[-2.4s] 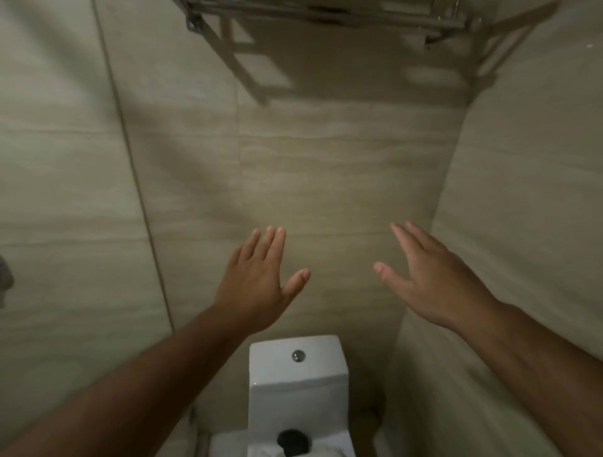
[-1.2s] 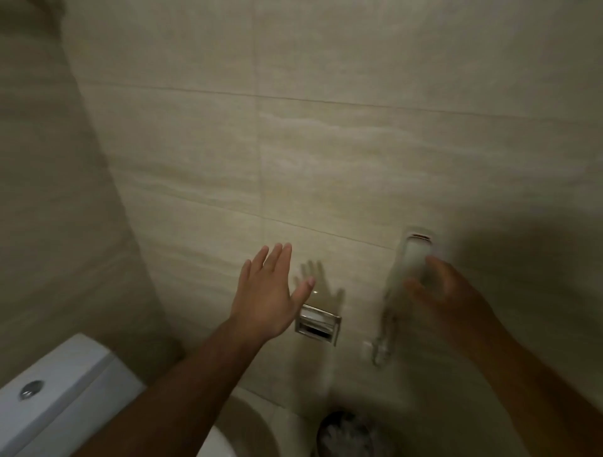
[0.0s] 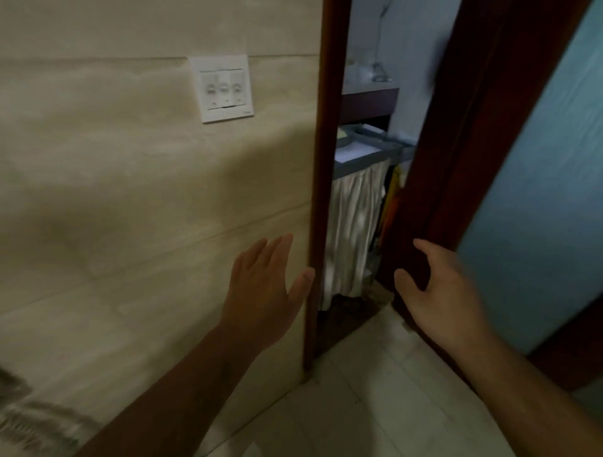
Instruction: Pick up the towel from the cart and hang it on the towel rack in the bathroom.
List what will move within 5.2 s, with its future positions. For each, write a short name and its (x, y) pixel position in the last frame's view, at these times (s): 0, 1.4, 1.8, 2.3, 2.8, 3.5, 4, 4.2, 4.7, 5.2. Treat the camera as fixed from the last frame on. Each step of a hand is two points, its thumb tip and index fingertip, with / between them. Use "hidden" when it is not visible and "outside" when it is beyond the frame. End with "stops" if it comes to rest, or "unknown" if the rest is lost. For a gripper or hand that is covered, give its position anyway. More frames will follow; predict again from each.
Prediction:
left hand: (309, 265)/(287, 230) (422, 176)/(401, 160) (434, 158)/(417, 148) (408, 133)/(395, 123) (351, 128)/(333, 124) (309, 140)/(288, 145) (294, 133)/(269, 136) (288, 137)/(264, 138) (261, 167)/(244, 161) (251, 155)/(255, 161)
right hand: (397, 271)/(415, 239) (468, 181)/(477, 168) (483, 165)/(493, 156) (450, 136)/(457, 130) (374, 129)/(374, 123) (318, 137)/(313, 136) (299, 134)/(297, 135) (287, 136)/(289, 138) (267, 146)/(268, 150) (238, 145)/(237, 152)

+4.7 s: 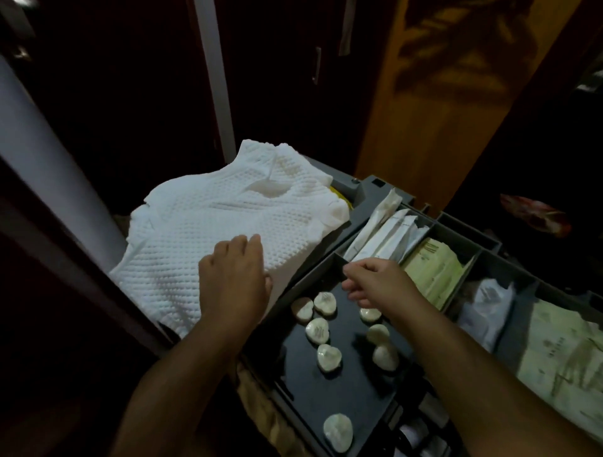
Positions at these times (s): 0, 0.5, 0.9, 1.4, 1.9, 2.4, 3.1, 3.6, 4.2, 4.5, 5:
white waffle-textured towel: (231, 231) (239, 229) (238, 229) (279, 260) (311, 274) (323, 282) (299, 281) (296, 283) (314, 295) (288, 355) outside
left hand: (269, 282)/(254, 244) (256, 248)/(247, 263) (270, 263)/(261, 247) (290, 283)/(303, 320) (237, 277)/(241, 270) (256, 250)/(255, 255) (250, 253)/(212, 254) (246, 252)/(236, 259) (254, 239)/(260, 238) (235, 269)/(247, 268) (76, 453)/(116, 429)
right hand: (346, 268)/(341, 275) (315, 216)/(309, 223) (318, 218)/(334, 194) (362, 252)/(371, 227) (404, 269)/(413, 247) (372, 267)/(382, 270) (348, 260)/(341, 259) (336, 256)/(342, 267) (368, 247)/(358, 248) (335, 287)/(323, 278) (200, 452)/(197, 421)

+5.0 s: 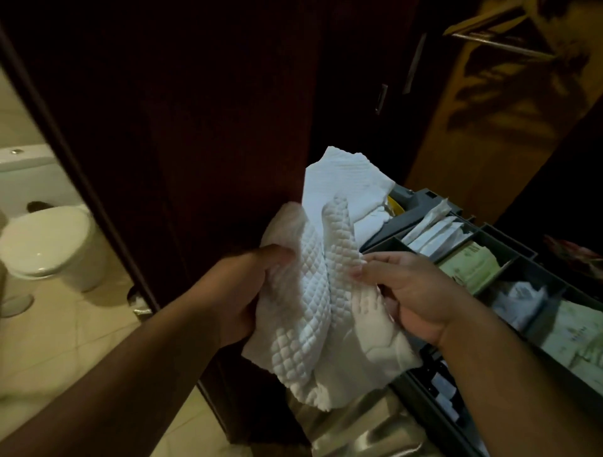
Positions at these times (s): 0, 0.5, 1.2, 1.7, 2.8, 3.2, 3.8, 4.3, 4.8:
white waffle-textured towel: (325, 309) (160, 410) outside outside outside outside outside outside outside
left hand: (298, 256)/(301, 263) (110, 346)/(128, 351) outside outside outside outside outside outside outside
right hand: (350, 275)/(339, 271) (194, 363)/(193, 341) outside outside outside outside outside outside outside

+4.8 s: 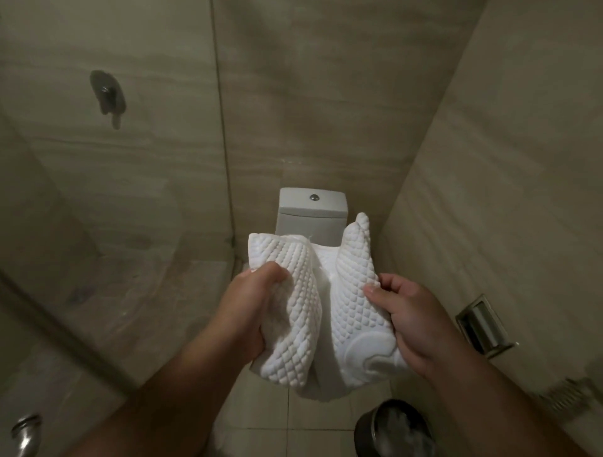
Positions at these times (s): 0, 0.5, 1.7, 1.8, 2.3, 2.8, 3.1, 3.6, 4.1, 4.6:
white waffle-textured towel: (322, 309) (358, 251) (416, 79) (425, 50) outside outside outside outside outside outside
left hand: (289, 277)/(294, 273) (333, 215)/(335, 210) (403, 35)/(410, 28) (412, 1)/outside outside outside outside outside outside outside
right hand: (363, 287)/(358, 284) (388, 233)/(383, 233) (446, 57)/(442, 57) (460, 27)/(456, 26) outside outside outside outside outside outside

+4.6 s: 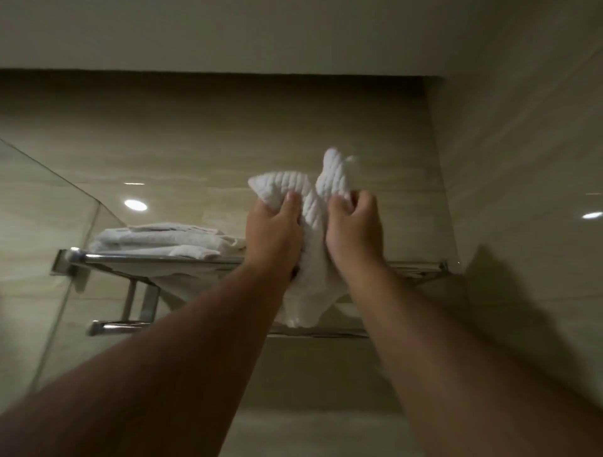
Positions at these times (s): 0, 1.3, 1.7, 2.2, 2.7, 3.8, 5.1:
white waffle-textured towel: (313, 236) (354, 215) (348, 212) (342, 233) (316, 241) (347, 245) (336, 271)
left hand: (291, 187)/(303, 193) (348, 164)/(350, 171) (335, 169)/(329, 174) (373, 196)/(348, 202) (277, 199)/(275, 192) (313, 238)/(310, 244) (308, 256)/(304, 264)
right hand: (342, 187)/(343, 191) (377, 179)/(376, 171) (357, 204)/(362, 179) (351, 216)/(341, 227) (354, 230)/(343, 229) (394, 213)/(394, 201) (362, 244)/(361, 250)

